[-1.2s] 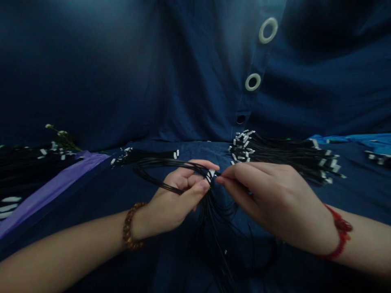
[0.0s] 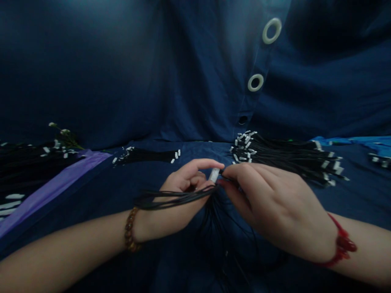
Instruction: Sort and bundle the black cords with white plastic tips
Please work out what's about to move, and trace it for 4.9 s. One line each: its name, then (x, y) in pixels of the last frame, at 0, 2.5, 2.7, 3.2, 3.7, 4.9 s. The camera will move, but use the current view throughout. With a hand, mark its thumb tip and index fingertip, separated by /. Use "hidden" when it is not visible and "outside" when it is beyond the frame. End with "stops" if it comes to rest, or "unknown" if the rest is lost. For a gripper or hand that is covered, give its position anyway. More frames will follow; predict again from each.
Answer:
bundle of black cords with white tips: (213, 187) (202, 174) (206, 177) (208, 179) (206, 176) (205, 175)
left hand: (216, 183)/(223, 168) (204, 166)/(213, 153) (208, 168)/(218, 156) (211, 171)/(217, 160) (208, 168)/(215, 156) (207, 170)/(215, 157)

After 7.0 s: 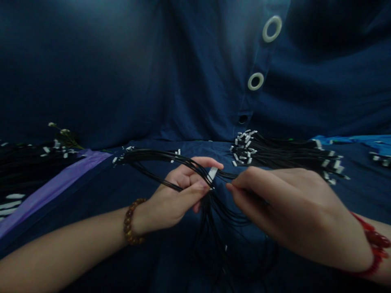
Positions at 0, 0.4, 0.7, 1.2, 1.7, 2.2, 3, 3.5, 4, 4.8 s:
bundle of black cords with white tips: (210, 186) (211, 188) (208, 183) (204, 176) (207, 179) (209, 180) (206, 180) (208, 177) (202, 175) (205, 183)
left hand: (214, 180)/(221, 168) (217, 183)/(223, 170) (213, 175)/(221, 163) (206, 172)/(213, 157) (209, 173)/(216, 159) (211, 173)/(217, 160) (208, 172)/(213, 166) (208, 174)/(214, 159) (204, 166)/(211, 154) (208, 177)/(216, 163)
right hand: (235, 192)/(238, 198) (235, 191)/(237, 198) (254, 185)/(257, 184) unknown

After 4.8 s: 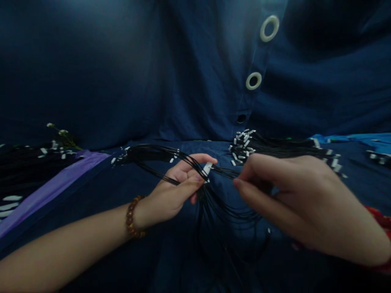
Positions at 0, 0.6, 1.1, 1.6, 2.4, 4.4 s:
bundle of black cords with white tips: (204, 181) (206, 187) (208, 187) (208, 188) (209, 189) (202, 174)
left hand: (207, 176)/(214, 162) (212, 184)/(219, 169) (211, 183)/(218, 167) (210, 184)/(218, 167) (215, 186)/(221, 169) (204, 167)/(212, 155)
right hand: (239, 182)/(248, 190) (239, 196)/(255, 207) (241, 196)/(255, 207) stops

